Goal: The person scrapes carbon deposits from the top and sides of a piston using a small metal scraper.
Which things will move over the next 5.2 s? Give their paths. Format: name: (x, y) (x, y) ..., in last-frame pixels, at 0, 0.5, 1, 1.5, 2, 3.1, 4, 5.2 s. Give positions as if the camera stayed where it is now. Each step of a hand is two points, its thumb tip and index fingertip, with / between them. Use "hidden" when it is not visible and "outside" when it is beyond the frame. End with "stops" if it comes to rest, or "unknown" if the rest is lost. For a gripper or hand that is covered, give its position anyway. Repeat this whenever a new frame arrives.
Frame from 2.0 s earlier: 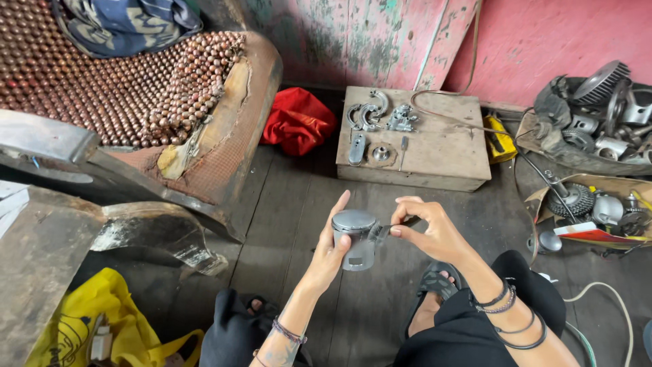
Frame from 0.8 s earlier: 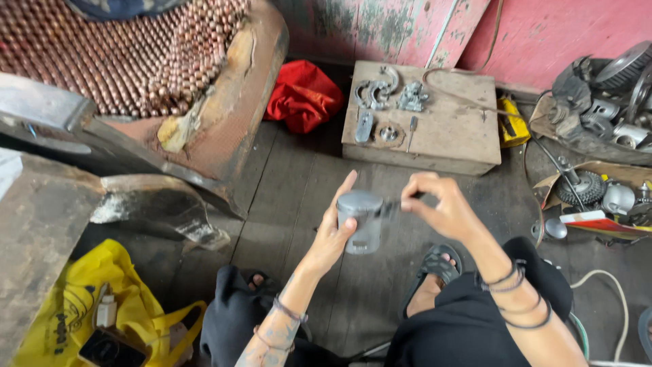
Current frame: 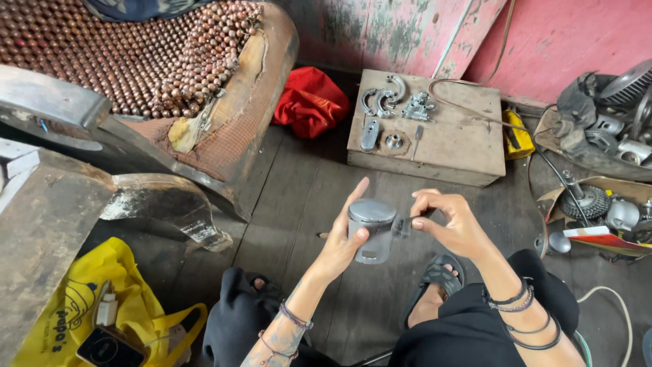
silver metal piston: (373, 230) (384, 230) (387, 236) (393, 249) (392, 249) (391, 246) (395, 255) (385, 241)
small dark brush-like scraper: (416, 218) (426, 206) (433, 204) (438, 217) (446, 216) (433, 227) (430, 224) (436, 217)
left hand: (366, 231)/(365, 181) (401, 261)/(368, 179) (394, 257)/(395, 208) (402, 265)/(401, 228) (401, 277)/(396, 199) (397, 271)/(392, 199) (390, 266)/(401, 208) (391, 265)/(389, 195)
right hand: (407, 222)/(413, 225) (413, 203)/(421, 214) (409, 208)/(425, 214) (407, 218)/(425, 234) (426, 199)/(441, 223) (412, 214)/(431, 236) (404, 212)/(423, 231) (416, 202)/(433, 222)

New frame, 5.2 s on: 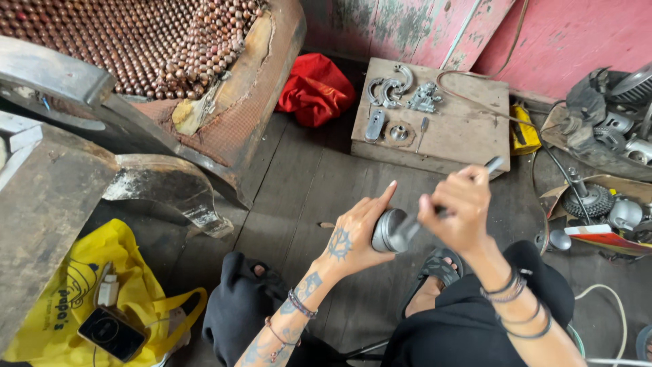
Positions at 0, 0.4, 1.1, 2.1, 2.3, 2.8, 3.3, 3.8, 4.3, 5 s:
silver metal piston: (388, 231) (384, 221) (386, 219) (347, 212) (330, 227) (328, 238) (336, 222) (342, 212) (353, 222) (352, 219)
small dark brush-like scraper: (440, 209) (436, 217) (452, 195) (401, 194) (386, 212) (384, 201) (377, 226) (388, 216) (410, 207) (428, 173)
left hand: (393, 255)/(394, 186) (394, 243)/(381, 180) (373, 214)/(382, 178) (353, 218)/(351, 193) (338, 236)/(333, 205) (328, 249)/(338, 216) (330, 219)/(340, 197) (339, 210)/(344, 186) (352, 211)/(367, 204) (339, 200)/(375, 196)
right hand: (421, 193)/(437, 214) (415, 203)/(434, 223) (444, 176)/(453, 207) (388, 180)/(405, 207) (368, 199)/(387, 221) (367, 187)/(386, 211) (359, 213)/(382, 233) (377, 201)/(395, 223) (401, 189)/(418, 219) (411, 156)/(426, 182)

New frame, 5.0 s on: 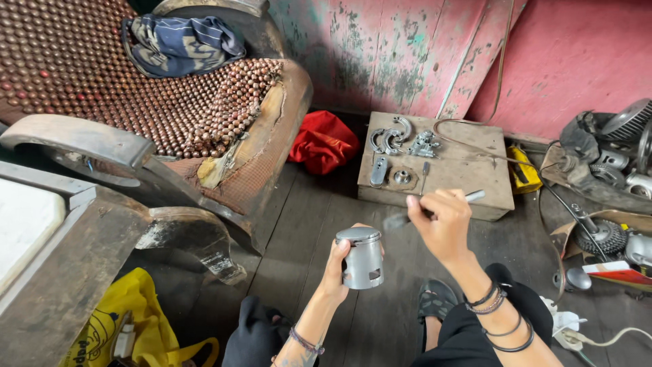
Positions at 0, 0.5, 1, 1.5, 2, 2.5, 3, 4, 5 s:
silver metal piston: (361, 258) (335, 209) (359, 217) (354, 227) stops
small dark brush-like scraper: (428, 212) (397, 210) (386, 248) (385, 243) (396, 229) (390, 231) (380, 248) (383, 249) (402, 226)
left hand: (348, 240)/(381, 236) (307, 202)/(339, 201) (343, 214)/(362, 217) (341, 220)/(356, 198) (348, 226)/(350, 197) (363, 228)/(350, 194) (337, 214)/(354, 199) (343, 218)/(359, 211) (351, 224)/(347, 205)
right hand: (411, 198)/(427, 221) (401, 220)/(390, 216) (391, 245)/(409, 262) (387, 240)/(406, 260) (400, 227)/(416, 250) (394, 230)/(413, 253) (384, 249)/(404, 265) (387, 248)/(399, 265) (393, 230)/(403, 226)

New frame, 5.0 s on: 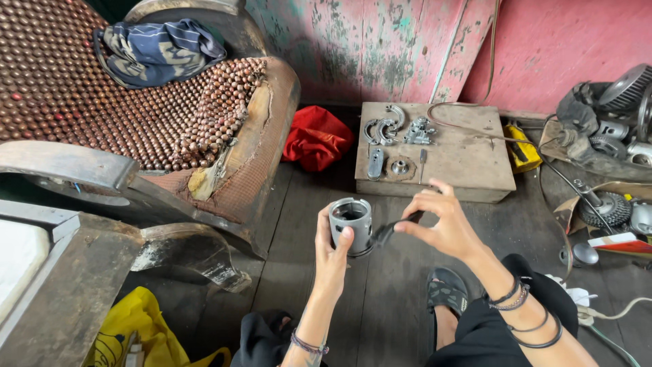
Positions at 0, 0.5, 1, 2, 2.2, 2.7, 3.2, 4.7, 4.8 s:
silver metal piston: (351, 226) (355, 226) (354, 230) (350, 225) (352, 225) (355, 232) (362, 235) stops
left hand: (350, 226)/(344, 206) (360, 229)/(350, 201) (356, 227)/(352, 203) (366, 236)/(341, 198) (366, 236)/(341, 199) (361, 241)/(352, 202) (367, 241)/(360, 204) (367, 230)/(372, 212) (362, 231)/(366, 208)
right hand: (394, 228)/(404, 223) (393, 237)/(403, 229) (392, 238)/(402, 231) (394, 228)/(405, 222) (388, 240)/(400, 228) (394, 232)/(406, 230) (398, 232)/(411, 232) (400, 233)/(416, 233) (407, 213)/(421, 214)

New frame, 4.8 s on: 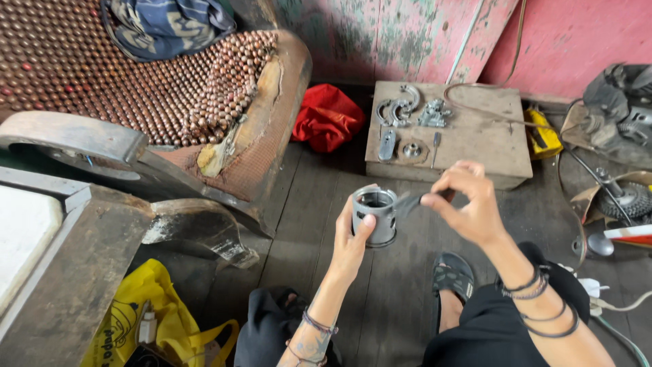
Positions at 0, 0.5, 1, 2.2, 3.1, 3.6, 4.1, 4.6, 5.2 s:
small dark brush-like scraper: (424, 198) (423, 207) (422, 214) (423, 204) (430, 196) (427, 205) (422, 219) (428, 210) (426, 218)
left hand: (371, 213)/(376, 189) (377, 216)/(377, 188) (383, 220)/(379, 189) (391, 236)/(368, 189) (398, 247)/(373, 193) (395, 242)/(369, 191) (393, 243)/(371, 191) (393, 247)/(378, 194) (388, 242)/(383, 193)
right hand: (418, 196)/(433, 198) (416, 208)/(431, 207) (413, 218)/(429, 219) (419, 201)/(427, 207) (425, 194)/(434, 205) (420, 204)/(432, 210) (413, 218)/(429, 220) (422, 209)/(433, 217) (418, 226)/(430, 228)

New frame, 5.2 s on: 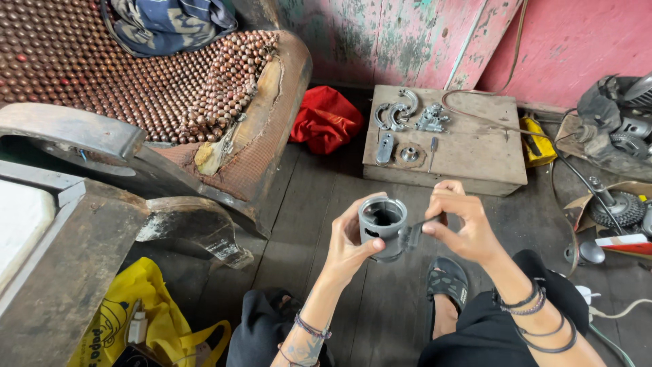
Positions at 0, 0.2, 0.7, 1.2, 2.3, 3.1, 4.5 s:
silver metal piston: (383, 227) (382, 227) (377, 225) (377, 236) (372, 238) (377, 237) (378, 236)
small dark brush-like scraper: (426, 221) (431, 211) (427, 206) (429, 206) (419, 227) (417, 238) (421, 233)
left hand: (389, 244)/(384, 195) (388, 248)/(382, 193) (369, 227)/(383, 193) (354, 216)/(395, 224) (352, 214)/(396, 216) (367, 210)/(385, 228) (369, 215)/(372, 239)
right hand: (418, 228)/(429, 231) (427, 211)/(431, 209) (424, 205)/(427, 206) (422, 207)/(429, 205) (413, 233)/(424, 221) (406, 246)/(418, 237) (408, 243)/(420, 234)

